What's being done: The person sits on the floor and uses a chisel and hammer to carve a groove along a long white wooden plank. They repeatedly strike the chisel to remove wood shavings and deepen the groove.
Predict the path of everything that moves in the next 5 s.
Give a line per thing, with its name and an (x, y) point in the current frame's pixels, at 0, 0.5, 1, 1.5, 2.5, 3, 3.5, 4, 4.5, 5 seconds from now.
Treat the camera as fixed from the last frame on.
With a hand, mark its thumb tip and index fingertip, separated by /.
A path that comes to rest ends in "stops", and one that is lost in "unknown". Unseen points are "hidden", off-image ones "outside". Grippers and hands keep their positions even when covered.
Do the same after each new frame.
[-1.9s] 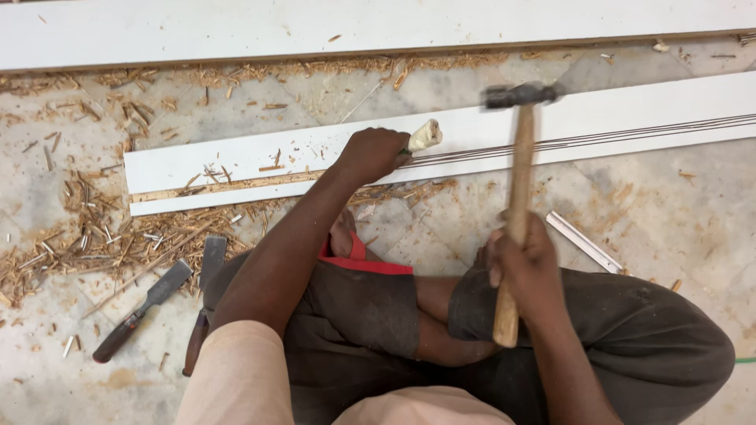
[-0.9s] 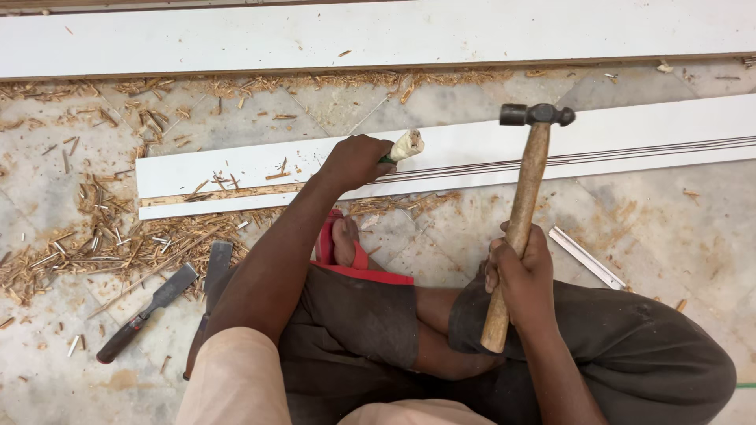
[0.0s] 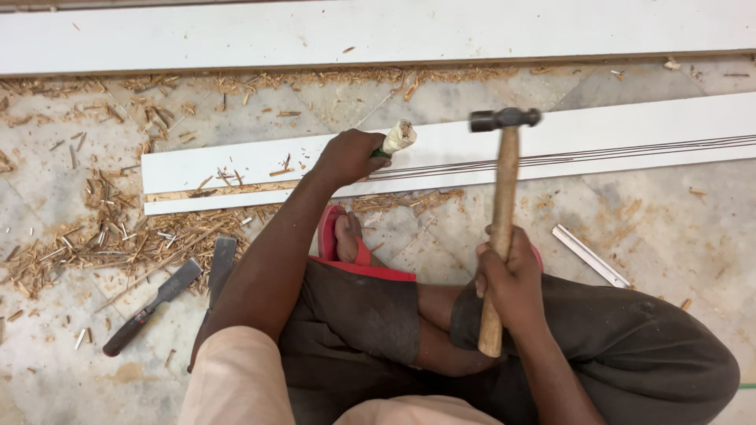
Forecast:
ball-peen hammer with wooden handle: (504, 203) (507, 202) (462, 218) (462, 234) (505, 218) (535, 213) (532, 221) (532, 229) (531, 246) (588, 215)
chisel with green, white-taped handle: (385, 149) (399, 152) (397, 156) (386, 161) (398, 141) (410, 137) (419, 135) (414, 139) (436, 105) (410, 94)
left hand: (388, 164)/(380, 153) (405, 167)/(397, 157) (401, 168)/(399, 158) (383, 172)/(382, 162) (413, 152)/(406, 142) (424, 151)/(409, 139) (441, 152)/(419, 142) (433, 150)/(416, 140) (459, 113)/(450, 104) (438, 95)/(423, 96)
right hand: (483, 249)/(487, 232) (486, 247)/(490, 230) (444, 253)/(448, 238) (450, 257)/(451, 245) (494, 242)/(492, 227) (516, 229)/(516, 220) (515, 229)/(517, 223) (516, 244)/(510, 242) (509, 296)/(530, 272) (593, 245)/(605, 223)

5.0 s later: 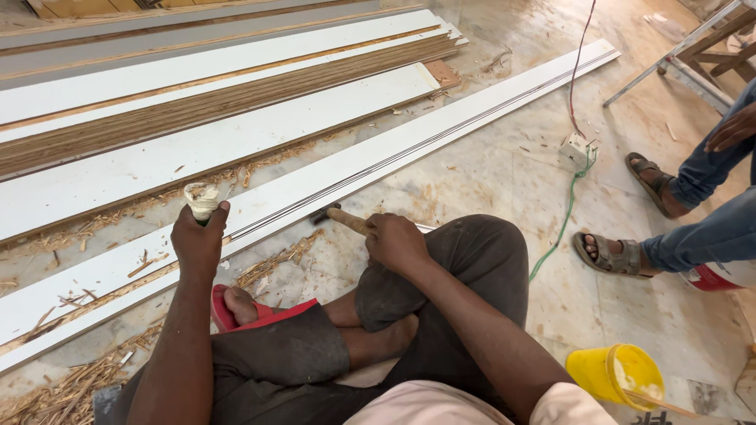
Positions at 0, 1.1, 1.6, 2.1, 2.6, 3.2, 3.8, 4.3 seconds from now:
ball-peen hammer with wooden handle: (357, 224) (315, 261) (315, 266) (316, 274) (312, 274) (302, 271) (295, 276) (293, 284)
chisel with green, white-taped handle: (202, 213) (165, 239) (169, 245) (168, 241) (201, 216) (182, 210) (184, 215) (190, 208)
long white plank with scored lines and partial groove: (343, 174) (298, 178) (295, 183) (288, 192) (279, 197) (256, 205) stops
left hand: (224, 204)/(214, 211) (170, 241)/(156, 228) (182, 251)/(167, 224) (179, 245)/(161, 229) (218, 221)/(191, 195) (197, 219)/(186, 218) (195, 221)/(181, 209) (208, 213)/(177, 193)
right hand: (371, 238)/(369, 224) (330, 294)/(330, 282) (328, 293)/(328, 297) (328, 296)/(323, 296) (309, 283)/(308, 288) (298, 283)/(296, 286) (286, 291)/(286, 287) (283, 298)/(285, 290)

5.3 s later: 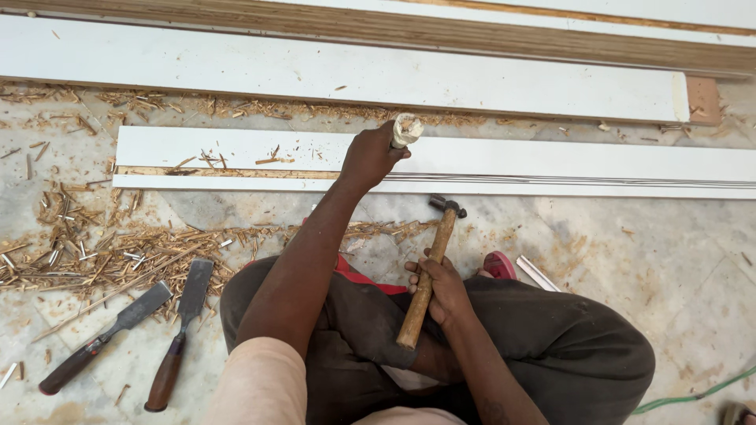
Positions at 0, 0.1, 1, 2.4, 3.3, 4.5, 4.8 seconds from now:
ball-peen hammer with wooden handle: (435, 255) (436, 255) (433, 255) (585, 147) (517, 207) (574, 206) (522, 211)
chisel with green, white-taped handle: (400, 138) (401, 139) (401, 142) (401, 141) (408, 154) (389, 149) (396, 149)
left hand: (410, 152)/(398, 128) (410, 154)/(398, 131) (411, 158)/(399, 136) (409, 159)/(400, 145) (408, 171)/(404, 158) (394, 165)/(390, 148) (399, 166)/(396, 150)
right hand: (422, 260)/(426, 250) (422, 260)/(426, 250) (421, 260)/(425, 250) (538, 235)/(543, 218) (505, 241)/(501, 246) (537, 231)/(532, 237) (501, 236)/(495, 245)

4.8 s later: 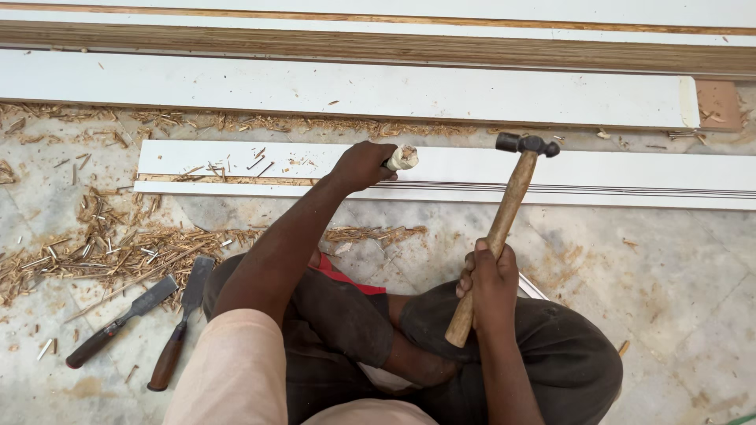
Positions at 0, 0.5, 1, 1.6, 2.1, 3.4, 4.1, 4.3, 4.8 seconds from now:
ball-peen hammer with wooden handle: (504, 217) (506, 215) (470, 211) (445, 231) (429, 235) (430, 241) (427, 241) (429, 238) (395, 216)
chisel with green, white-taped handle: (393, 161) (388, 160) (387, 161) (388, 166) (383, 168) (343, 156) (344, 155) (344, 157) (348, 161)
left hand: (397, 176)/(394, 161) (391, 174)/(387, 160) (390, 176)/(385, 162) (388, 179)/(384, 166) (381, 180)/(380, 168) (358, 166)/(353, 153) (357, 165)/(351, 151) (360, 167)/(353, 153) (360, 171)/(355, 153)
right hand: (482, 242)/(478, 251) (482, 243)/(478, 249) (450, 244)/(449, 251) (422, 251)/(425, 257) (413, 253)/(416, 259) (419, 254)/(420, 261) (416, 255)/(419, 261) (417, 253)/(421, 260) (396, 242)/(411, 237)

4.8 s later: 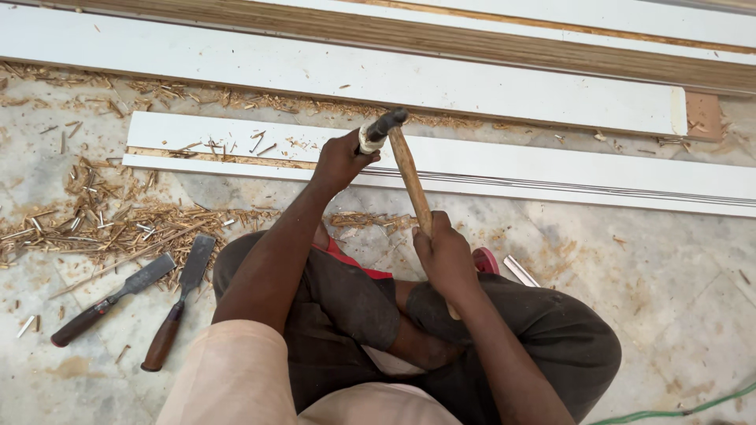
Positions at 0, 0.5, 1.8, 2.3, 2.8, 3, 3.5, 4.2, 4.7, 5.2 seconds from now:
ball-peen hammer with wooden handle: (417, 198) (434, 196) (507, 196) (506, 187) (497, 188) (445, 213) (466, 207) (471, 211) (506, 195) (503, 197)
chisel with green, white-taped handle: (366, 144) (377, 148) (381, 154) (394, 151) (396, 152) (393, 151) (393, 156) (381, 146) (391, 154) (393, 153)
left hand: (378, 155)/(373, 137) (385, 163)/(379, 146) (383, 167)/(377, 152) (397, 165)/(395, 151) (395, 166)/(392, 152) (395, 166)/(394, 152) (393, 169)/(390, 156) (385, 162)/(383, 145) (392, 168)/(389, 153) (393, 167)/(391, 152)
right hand: (418, 224)/(431, 219) (429, 225)/(438, 223) (483, 221)/(480, 225) (481, 218)/(476, 224) (459, 226)/(459, 229) (431, 236)/(431, 241) (450, 228)/(448, 233) (454, 227)/(452, 234) (477, 220)/(473, 226) (470, 224)/(468, 231)

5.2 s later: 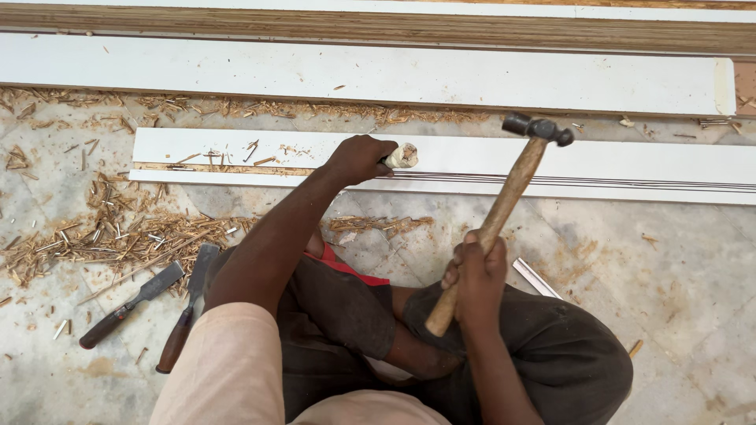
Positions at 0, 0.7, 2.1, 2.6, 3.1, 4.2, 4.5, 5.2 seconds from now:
ball-peen hammer with wooden handle: (502, 205) (448, 226) (417, 224) (417, 222) (427, 221) (444, 231) stops
chisel with green, white-taped handle: (391, 159) (389, 162) (371, 156) (369, 153) (369, 156) (368, 138) (377, 141) (390, 145)
left hand: (392, 174)/(389, 158) (390, 176)/(385, 163) (377, 169)/(373, 154) (373, 166)/(369, 152) (372, 170)/(367, 156) (382, 147)/(377, 133) (389, 152)/(383, 131) (399, 159)/(389, 142)
right hand: (466, 238)/(465, 245) (433, 244)/(436, 251) (409, 249)/(411, 251) (403, 248)/(409, 251) (413, 241)/(416, 247) (431, 239)/(434, 246) (434, 240)/(437, 248) (433, 243)/(437, 252)

